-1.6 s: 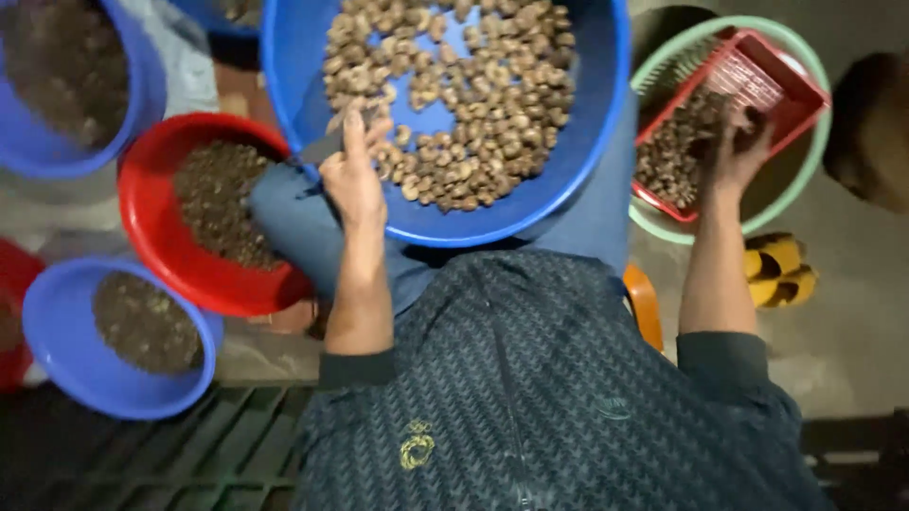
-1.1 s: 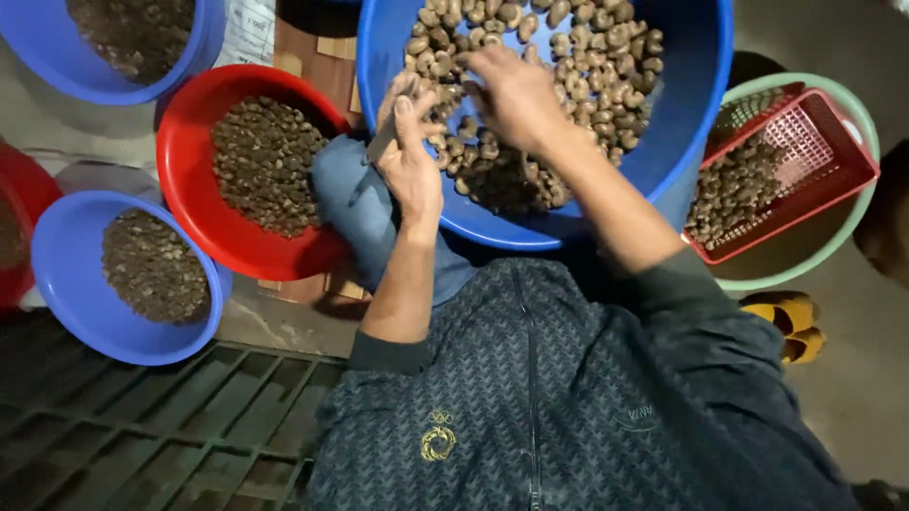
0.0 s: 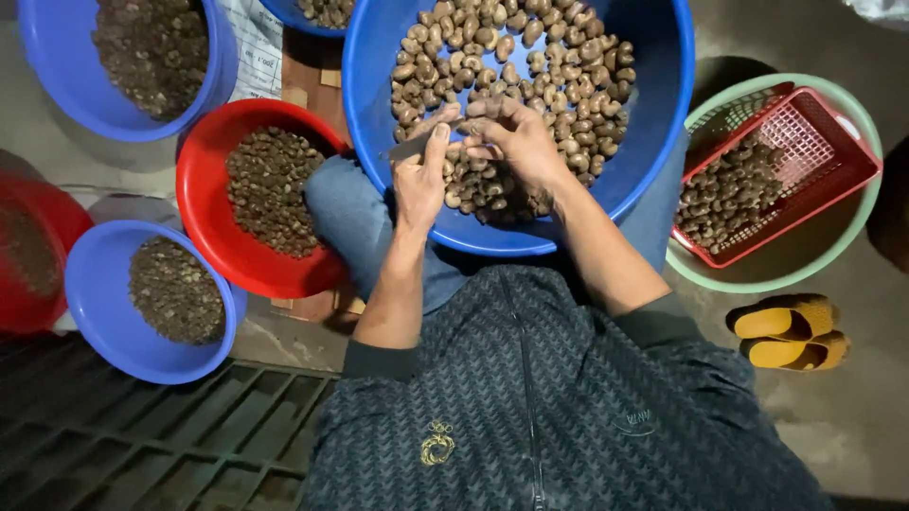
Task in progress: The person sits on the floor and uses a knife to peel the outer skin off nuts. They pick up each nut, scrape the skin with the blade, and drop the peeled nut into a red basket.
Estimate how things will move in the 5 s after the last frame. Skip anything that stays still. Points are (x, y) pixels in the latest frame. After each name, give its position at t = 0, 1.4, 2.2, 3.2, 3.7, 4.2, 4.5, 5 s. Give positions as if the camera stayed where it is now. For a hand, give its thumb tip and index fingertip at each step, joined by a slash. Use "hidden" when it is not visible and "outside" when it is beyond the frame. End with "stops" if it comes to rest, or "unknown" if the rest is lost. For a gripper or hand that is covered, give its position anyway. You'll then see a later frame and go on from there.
left hand: (444, 123)/(452, 108) (454, 105)/(458, 118) (452, 123)/(459, 138) (456, 129)/(466, 119) (462, 123)/(465, 116) (465, 132)/(468, 127) (455, 133)/(461, 124) (465, 131)/(467, 133)
right hand: (479, 123)/(474, 107) (481, 122)/(475, 110) (473, 139)/(477, 116) (476, 137)/(466, 121) (478, 132)/(472, 120) (486, 117)/(476, 120) (485, 123)/(470, 113) (476, 145)/(472, 127)

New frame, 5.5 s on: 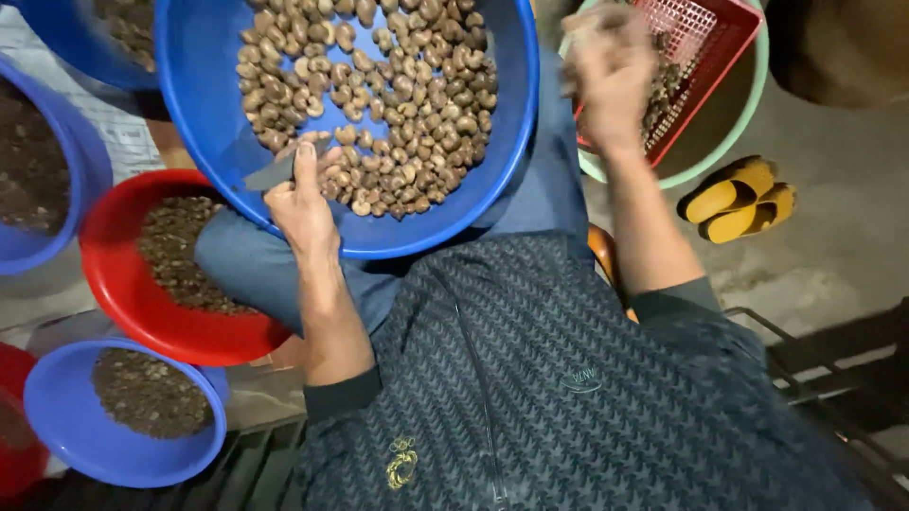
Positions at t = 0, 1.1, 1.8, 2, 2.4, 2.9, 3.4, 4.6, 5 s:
small knife: (281, 169) (241, 200) (280, 183) (295, 178) (287, 182) (287, 180) (281, 182) stops
brown nut: hidden hidden (326, 135) (340, 137) (339, 143) (340, 142) (338, 141) (391, 100) hidden
left hand: (304, 151)/(312, 139) (237, 177)/(236, 152) (289, 149)/(294, 139) (318, 148)/(315, 138) (304, 153)/(312, 132) (303, 158)/(309, 139) (300, 158)/(302, 138) (300, 160)/(304, 143) (302, 160)/(304, 145)
right hand: (568, 38)/(591, 16) (285, 133)/(244, 104) (334, 132)/(330, 130) (348, 135)/(340, 124) (344, 146)/(336, 124) (343, 154)/(338, 124) (348, 151)/(341, 123) (403, 114)/(394, 79) (662, 56)/(665, 45)

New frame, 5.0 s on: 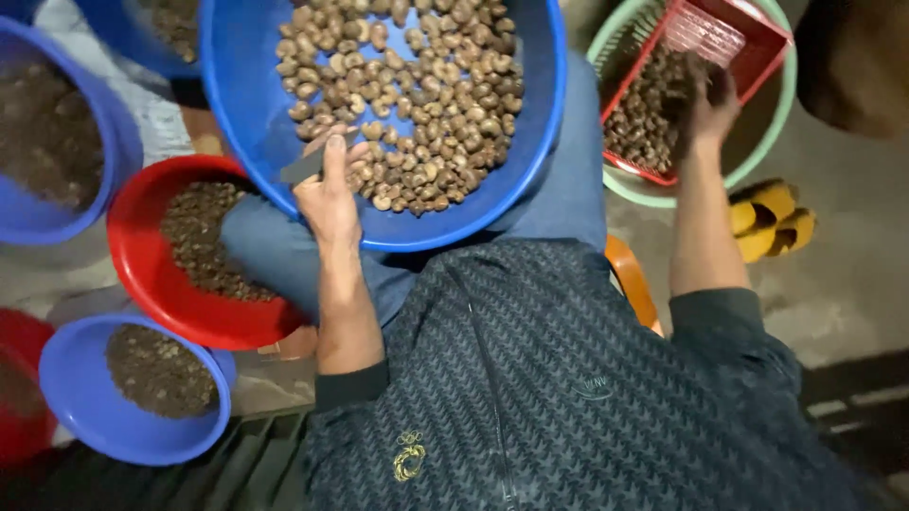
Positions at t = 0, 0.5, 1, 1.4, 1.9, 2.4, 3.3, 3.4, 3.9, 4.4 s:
small knife: (313, 163) (320, 160) (326, 158) (329, 159) (313, 164) (324, 163) (319, 164) (317, 165) (321, 163) (332, 158)
brown nut: hidden hidden hidden hidden (367, 84) (371, 125) (372, 137) (371, 136) (372, 139) (378, 129)
left hand: (337, 143)/(339, 129) (341, 143)/(345, 127) (342, 142)/(351, 129) (345, 144)/(353, 132) (328, 137)/(335, 124) (342, 135)/(353, 128) (345, 124)/(363, 134) (339, 116)/(368, 138) (343, 137)/(352, 124) (351, 139)/(363, 130)
right hand: (699, 71)/(703, 61) outside (361, 47)/(323, 14) (362, 50)/(349, 38) (367, 97)/(368, 98) (374, 131)/(370, 108) (373, 142)/(374, 128) (374, 148)/(371, 124) (374, 161)/(375, 140) (376, 149)/(371, 112)

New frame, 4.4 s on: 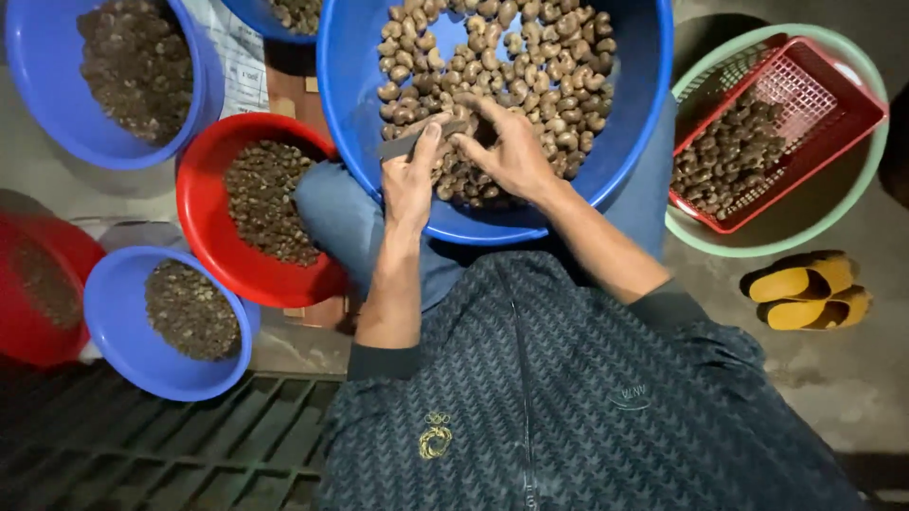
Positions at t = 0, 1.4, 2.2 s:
small knife: (415, 141) (393, 135) (393, 138)
left hand: (439, 125)/(447, 119) (408, 123)/(419, 112) (405, 126)/(422, 115)
right hand: (455, 139)/(459, 103) (753, 111)/(790, 84) (496, 49)/(486, 17)

